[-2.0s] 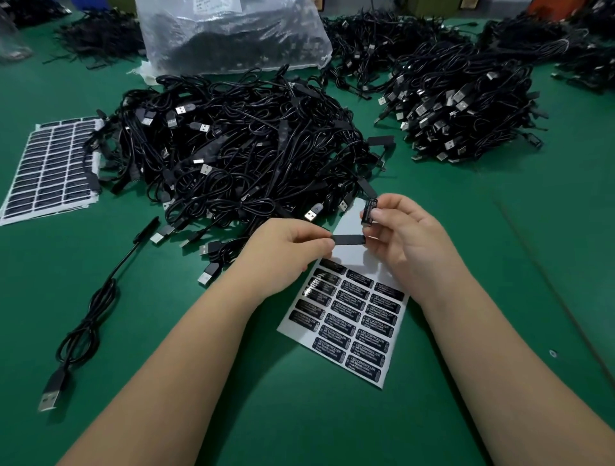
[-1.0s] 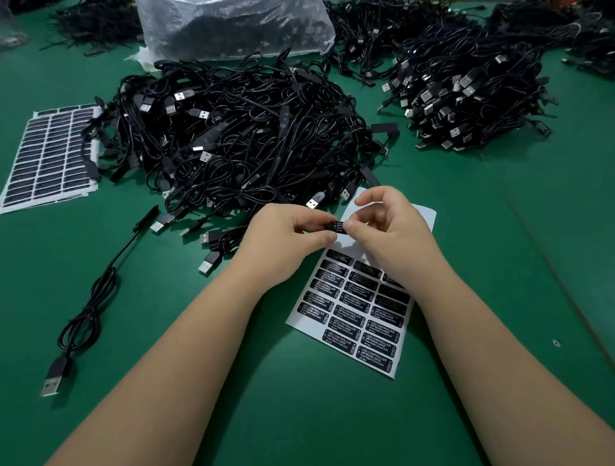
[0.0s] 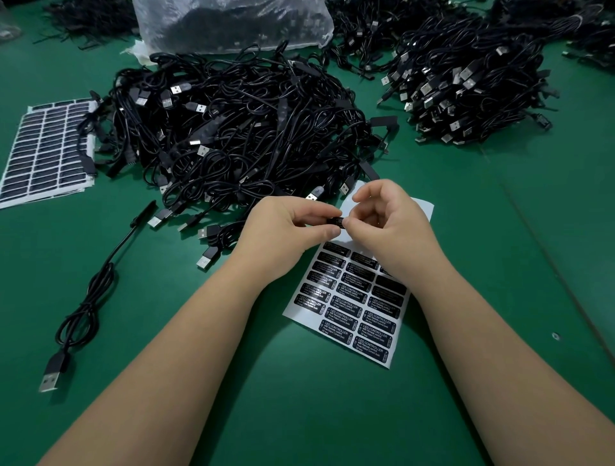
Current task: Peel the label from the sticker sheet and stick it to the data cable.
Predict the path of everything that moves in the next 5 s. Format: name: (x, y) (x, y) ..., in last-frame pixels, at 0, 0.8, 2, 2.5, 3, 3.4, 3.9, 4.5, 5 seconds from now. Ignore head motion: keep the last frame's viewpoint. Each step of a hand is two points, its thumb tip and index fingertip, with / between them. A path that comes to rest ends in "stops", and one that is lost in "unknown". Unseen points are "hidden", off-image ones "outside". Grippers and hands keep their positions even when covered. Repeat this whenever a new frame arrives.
bundled black USB cable: (332, 222) (341, 213) (333, 203) (330, 198) (339, 211) (336, 211) (334, 210) (335, 205) (339, 204)
small black printed label: (338, 222) (348, 212) (346, 202) (345, 195) (350, 203) (348, 203) (348, 202) (346, 198) (357, 189)
left hand: (340, 228)/(345, 207) (341, 217)/(345, 208) (335, 212)/(333, 191) (332, 209)/(332, 186) (338, 212)/(341, 198) (338, 213)/(337, 199) (344, 213)/(347, 202) (344, 212)/(335, 198) (346, 211)/(336, 191)
right hand: (342, 215)/(352, 199) (338, 209)/(357, 194) (357, 207)/(351, 188) (350, 204)/(354, 182) (350, 203)/(350, 208) (351, 203)/(351, 209) (353, 202)/(357, 207) (351, 201)/(355, 202) (355, 190)/(368, 191)

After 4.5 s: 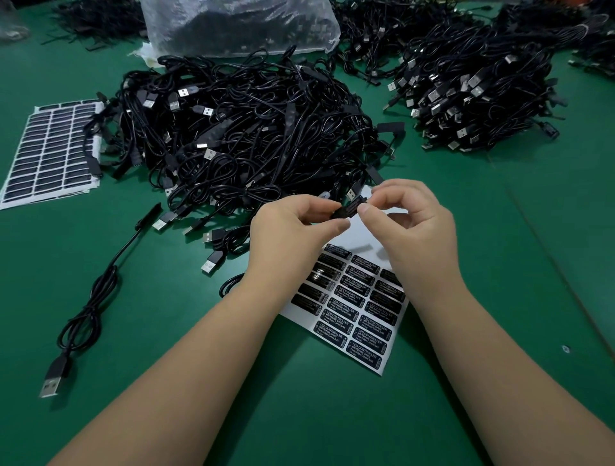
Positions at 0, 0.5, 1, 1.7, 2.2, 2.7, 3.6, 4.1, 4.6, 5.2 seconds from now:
bundled black USB cable: (342, 211) (346, 210) (345, 210) (348, 210) (347, 211) (348, 211) (350, 209) (355, 206) (353, 208) (355, 213)
small black printed label: (355, 205) (366, 196) (358, 203) (359, 204) (359, 205) (359, 205) (359, 203) (362, 201) (360, 202) (360, 209)
left hand: (351, 218)/(343, 204) (354, 218)/(343, 198) (353, 218)/(344, 199) (354, 218)/(346, 198) (355, 218)/(352, 199) (357, 218)/(357, 203) (352, 218)/(352, 201) (350, 212)/(360, 202) (347, 210)/(357, 212) (351, 211)/(360, 215)
right hand: (359, 207)/(364, 209) (363, 197)/(377, 198) (357, 203)/(377, 202) (359, 204)/(377, 203) (357, 205)/(375, 204) (357, 206)/(373, 201) (356, 204)/(367, 190) (357, 206)/(366, 198) (357, 203)/(360, 204) (361, 204)/(365, 204)

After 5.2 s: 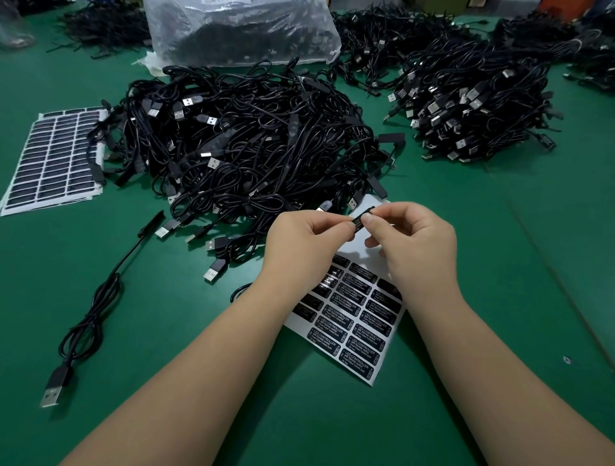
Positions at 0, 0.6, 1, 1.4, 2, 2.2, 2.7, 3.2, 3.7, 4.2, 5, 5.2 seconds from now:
left hand: (353, 221)/(362, 225) (353, 221)/(364, 223) (356, 223)/(368, 225) (355, 222)/(369, 225) (356, 223)/(370, 226) (355, 224)/(366, 223) (353, 223)/(367, 222) (349, 215)/(361, 225) (359, 219)/(365, 216) (351, 221)/(353, 201) (357, 218)/(354, 223) (354, 220)/(348, 220)
right hand: (363, 214)/(367, 214) (363, 216)/(368, 217) (366, 217)/(369, 218) (368, 220)/(371, 217) (367, 222)/(370, 218) (367, 220)/(370, 216) (388, 210)/(390, 196) (372, 208)/(360, 209) (365, 205)/(355, 207) (359, 203)/(352, 199) (349, 214)/(351, 193) (359, 207)/(354, 194)

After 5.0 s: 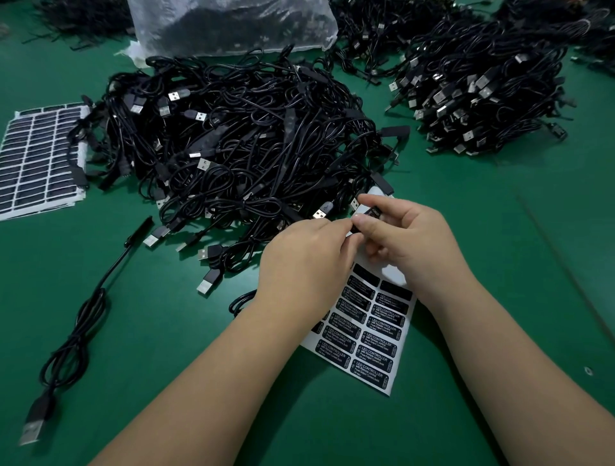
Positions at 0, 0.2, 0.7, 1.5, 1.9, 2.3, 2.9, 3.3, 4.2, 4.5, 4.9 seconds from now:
white sticker sheet with black labels, partly used: (361, 291) (361, 291) (361, 291) (361, 291) (361, 291) (361, 291) (382, 295) (372, 290) (387, 289) (380, 291) (380, 291)
bundled black USB cable: (356, 227) (359, 222) (354, 214) (334, 218) (124, 243) (63, 339) stops
small black printed label: (370, 214) (363, 220) (362, 211) (351, 204) (285, 213) (224, 221) (140, 233) stops
small black printed label: (344, 272) (344, 272) (344, 272) (344, 272) (344, 272) (344, 272) (366, 264) (355, 252) (372, 249) (403, 213) (390, 221)
left hand: (361, 222)/(358, 227) (358, 226)/(351, 224) (350, 216)/(352, 215) (323, 213)/(307, 228) (126, 245)/(116, 251) (224, 239)/(218, 219) (360, 281)/(373, 266) (339, 266)/(352, 224) (343, 262)/(348, 218) (344, 241)/(347, 208) (304, 147)/(284, 131)
right hand: (352, 217)/(354, 193) (363, 209)/(357, 195) (370, 213)/(361, 200) (383, 193)/(373, 199) (375, 208)/(363, 213) (424, 198)/(416, 205) (408, 202)/(412, 207) (360, 247)/(353, 239) (366, 247)/(370, 256) (397, 207)/(396, 211) (384, 214)/(380, 223)

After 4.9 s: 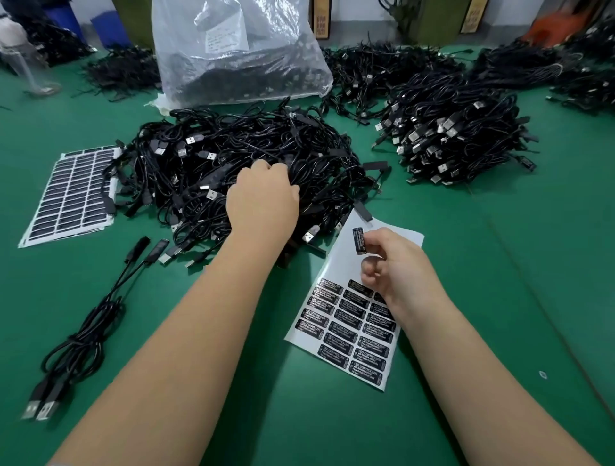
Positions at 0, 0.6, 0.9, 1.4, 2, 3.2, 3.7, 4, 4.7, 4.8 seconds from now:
bundled black USB cable: hidden (260, 164) (265, 180) (301, 295) (321, 244) (324, 241) (333, 256) (327, 256) stops
small black printed label: (359, 240) (373, 225) (368, 232) (374, 233) (376, 231) (368, 227) (345, 238) (337, 246) (340, 251) (340, 252)
left hand: (294, 181)/(278, 168) (257, 138)/(268, 126) (281, 191)/(277, 119) (320, 263)/(319, 226) (315, 241)/(316, 252) (314, 240)/(319, 232) (325, 256)/(329, 238) (328, 261)/(331, 247) (335, 260)/(335, 244) (335, 260)/(335, 244)
right hand: (361, 235)/(357, 242) (390, 224)/(377, 227) (364, 232)/(368, 232) (369, 231)/(367, 234) (371, 232)/(368, 234) (365, 228)/(367, 227) (345, 241)/(340, 234) (345, 246)/(338, 242) (347, 241)/(346, 231) (346, 241)/(345, 231)

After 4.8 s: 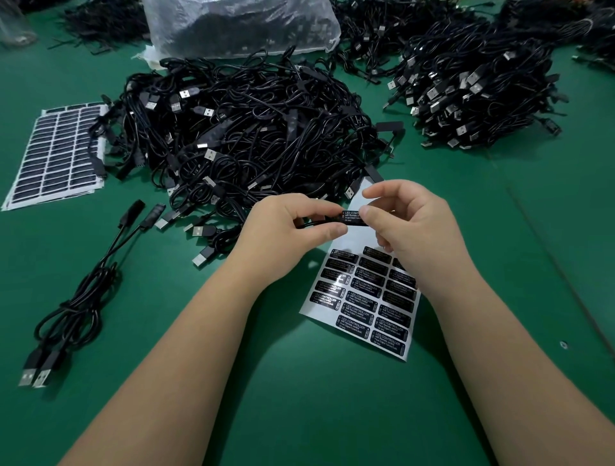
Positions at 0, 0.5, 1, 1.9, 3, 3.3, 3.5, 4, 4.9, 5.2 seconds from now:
bundled black USB cable: (336, 219) (336, 217) (334, 220) (334, 214) (343, 215) (342, 213) (341, 210) (340, 210) (353, 210) (347, 211)
small black printed label: (353, 217) (352, 218) (346, 220) (347, 214) (362, 208) (361, 205) (358, 206) (356, 205) (358, 209) (350, 210)
left hand: (347, 226)/(348, 207) (348, 223)/(350, 202) (348, 225)/(355, 208) (346, 219)/(347, 200) (350, 218)/(351, 205) (349, 217)/(353, 198) (350, 215)/(354, 190) (347, 213)/(350, 200) (348, 207)/(358, 200) (340, 203)/(352, 205)
right hand: (360, 205)/(360, 193) (360, 207)/(361, 193) (351, 211)/(357, 197) (356, 196)/(365, 201) (377, 189)/(361, 213) (377, 193)/(357, 205) (360, 204)/(354, 195) (357, 206)/(352, 196) (365, 202)/(350, 199) (357, 200)/(346, 201)

